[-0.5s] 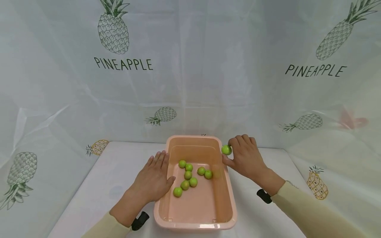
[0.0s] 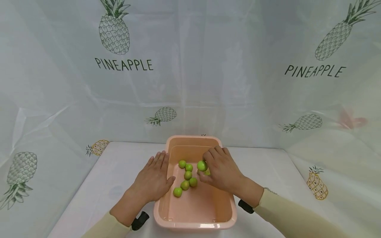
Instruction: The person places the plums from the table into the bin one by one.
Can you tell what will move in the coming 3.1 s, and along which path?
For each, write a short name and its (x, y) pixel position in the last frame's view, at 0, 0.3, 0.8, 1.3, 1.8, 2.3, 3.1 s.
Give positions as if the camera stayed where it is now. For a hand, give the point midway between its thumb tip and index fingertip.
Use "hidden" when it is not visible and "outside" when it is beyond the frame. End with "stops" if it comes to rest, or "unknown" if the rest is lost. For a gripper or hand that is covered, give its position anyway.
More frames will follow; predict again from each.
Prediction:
green plum: (202, 166) (197, 172) (196, 176) (200, 191) stops
right hand: (205, 169) (199, 175) (197, 180) (198, 179) (206, 170) (217, 168) unknown

